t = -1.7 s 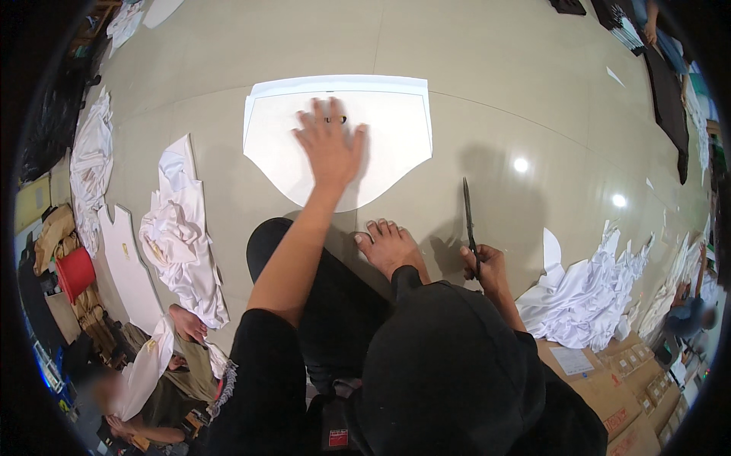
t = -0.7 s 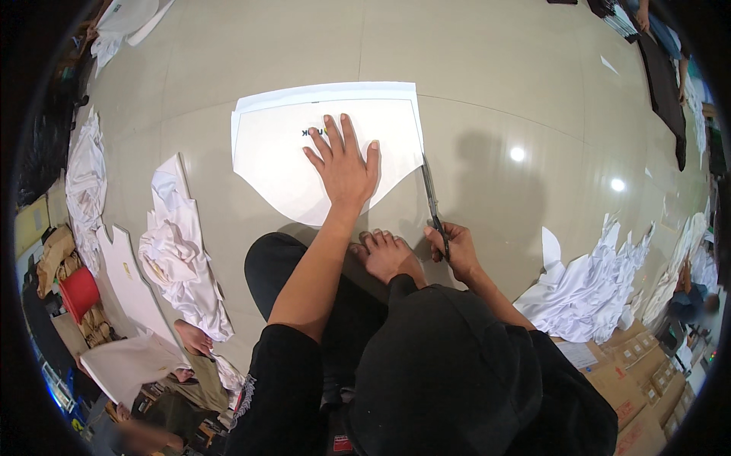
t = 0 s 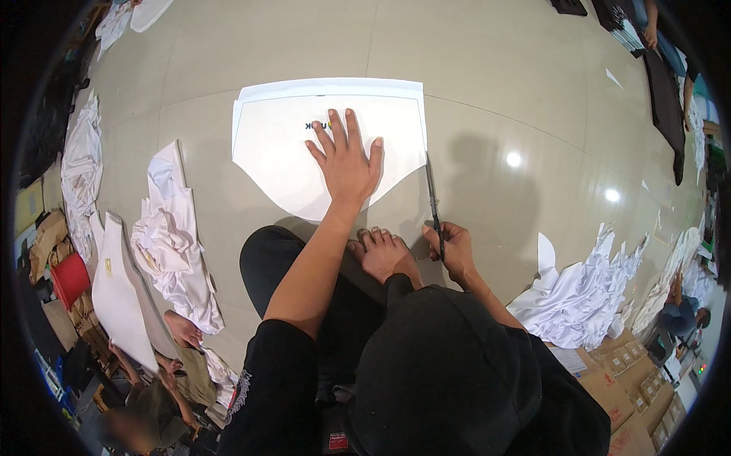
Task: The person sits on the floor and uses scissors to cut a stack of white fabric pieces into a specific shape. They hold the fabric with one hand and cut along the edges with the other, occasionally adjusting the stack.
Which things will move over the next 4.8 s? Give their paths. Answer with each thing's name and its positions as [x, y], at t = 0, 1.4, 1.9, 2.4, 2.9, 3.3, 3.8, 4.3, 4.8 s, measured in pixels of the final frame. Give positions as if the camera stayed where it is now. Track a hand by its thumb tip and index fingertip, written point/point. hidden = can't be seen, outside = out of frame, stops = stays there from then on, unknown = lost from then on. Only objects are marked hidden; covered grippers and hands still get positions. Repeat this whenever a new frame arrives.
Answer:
right hand: [424, 227]/[433, 241] [425, 231]/[430, 242] [422, 221]/[429, 234] [422, 224]/[427, 236] [419, 214]/[427, 229] [419, 216]/[425, 228] [422, 225]/[428, 235] [422, 217]/[428, 227] [428, 222]/[436, 234]

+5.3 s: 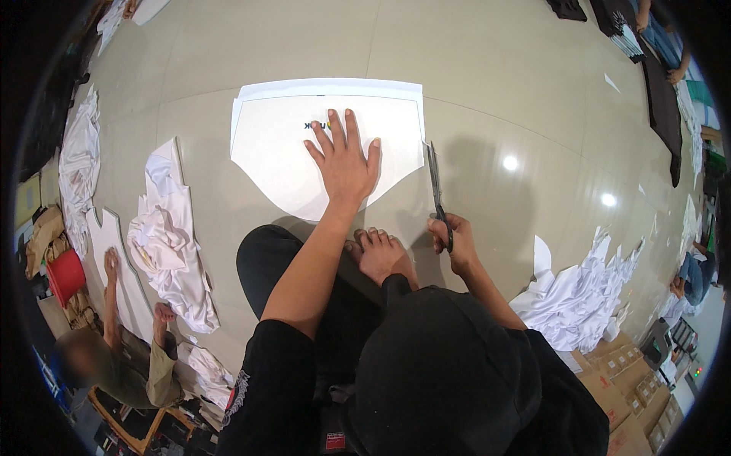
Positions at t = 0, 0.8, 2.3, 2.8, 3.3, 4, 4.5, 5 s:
black scissors: [437, 198] [429, 189] [428, 186] [428, 187] [427, 185] [426, 182] [425, 170] [425, 170]
right hand: [428, 220]/[433, 231] [420, 212]/[424, 220] [418, 209]/[423, 217] [419, 210]/[421, 218] [418, 207]/[421, 216] [416, 204]/[421, 210] [415, 192]/[419, 204] [415, 191]/[421, 204]

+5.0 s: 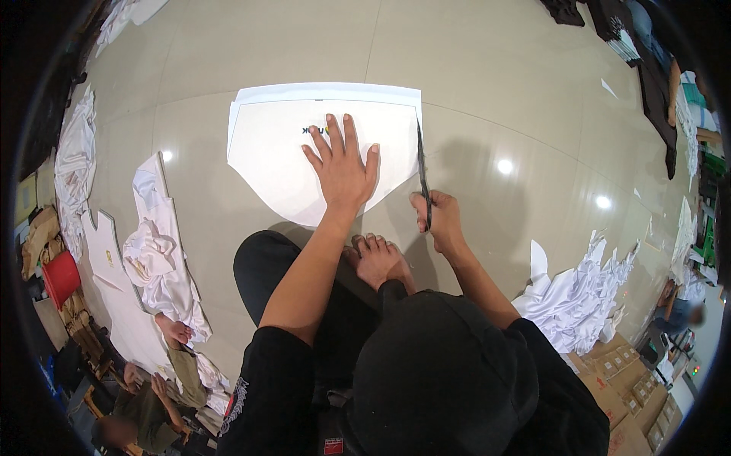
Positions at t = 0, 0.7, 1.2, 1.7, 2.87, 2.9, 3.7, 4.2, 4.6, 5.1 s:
black scissors: [423, 176] [423, 169] [422, 159] [420, 155] [422, 144] [424, 144] [542, 220] [531, 203] [513, 211] [479, 262]
stack of white fabric pieces with logo: [324, 148] [324, 148] [324, 148] [324, 148] [324, 148] [324, 148] [322, 149] [343, 146] [391, 140] [389, 134]
right hand: [412, 196]/[418, 209] [411, 189]/[416, 200] [409, 180]/[417, 194] [407, 175]/[416, 189] [411, 164]/[419, 175] [415, 165]/[422, 176] [529, 223]/[526, 235] [517, 211]/[514, 222] [500, 223]/[498, 235] [472, 281]/[477, 290]

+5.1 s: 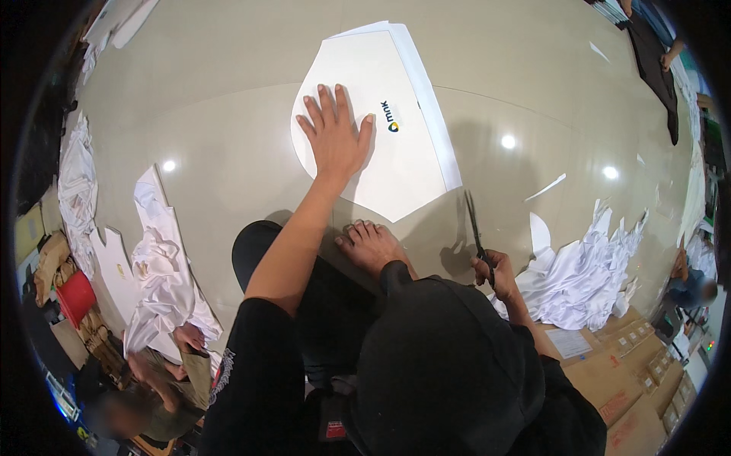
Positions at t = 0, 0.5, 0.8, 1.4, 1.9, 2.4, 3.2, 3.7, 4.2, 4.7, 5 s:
black scissors: [477, 239] [455, 233] [454, 230] [453, 224] [453, 224] [454, 225] [452, 215] [452, 215] [452, 216] [449, 203] [450, 205]
right hand: [471, 259]/[478, 268] [451, 258]/[455, 265] [450, 258]/[454, 263] [449, 250]/[453, 257] [450, 250]/[453, 256] [450, 251]/[456, 259] [447, 240]/[456, 249] [447, 240]/[455, 249] [447, 239]/[455, 250] [443, 227]/[451, 238] [444, 229]/[452, 240]

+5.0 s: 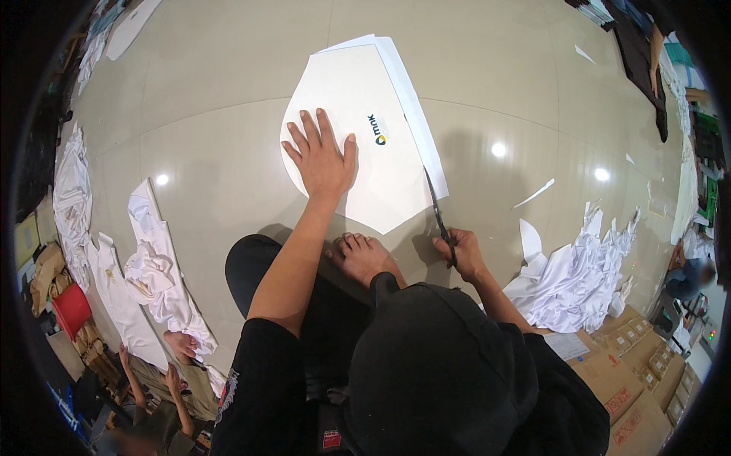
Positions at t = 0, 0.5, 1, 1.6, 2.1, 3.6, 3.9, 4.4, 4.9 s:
black scissors: [439, 215] [437, 205] [437, 206] [434, 193] [434, 194] [425, 167] [425, 168] [422, 156] [421, 158]
right hand: [433, 239]/[442, 249] [429, 227]/[439, 239] [430, 229]/[440, 240] [428, 215]/[434, 225] [427, 217]/[435, 226] [420, 191]/[423, 200] [420, 192]/[424, 202] [416, 179]/[422, 189] [415, 181]/[421, 191]

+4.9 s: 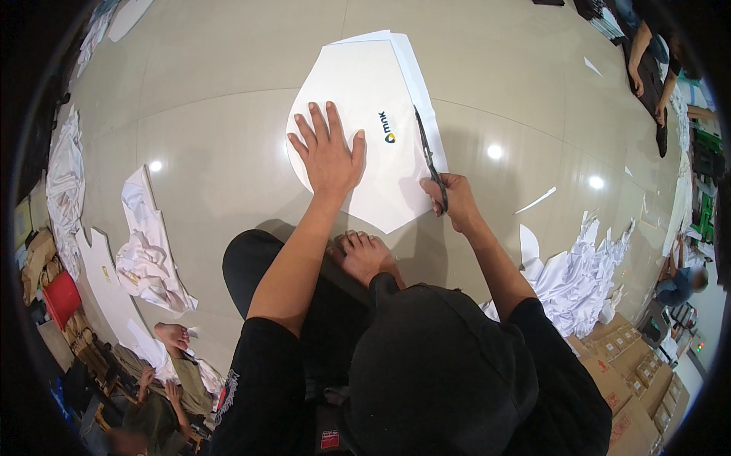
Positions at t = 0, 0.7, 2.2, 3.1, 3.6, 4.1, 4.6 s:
black scissors: [428, 158] [425, 147] [420, 121] [416, 111] [412, 97] [412, 98] [409, 85]
right hand: [421, 181]/[426, 191] [417, 171]/[423, 181] [410, 143]/[421, 152] [406, 131]/[417, 143] [404, 116]/[416, 129] [404, 119]/[414, 130] [400, 105]/[412, 115]

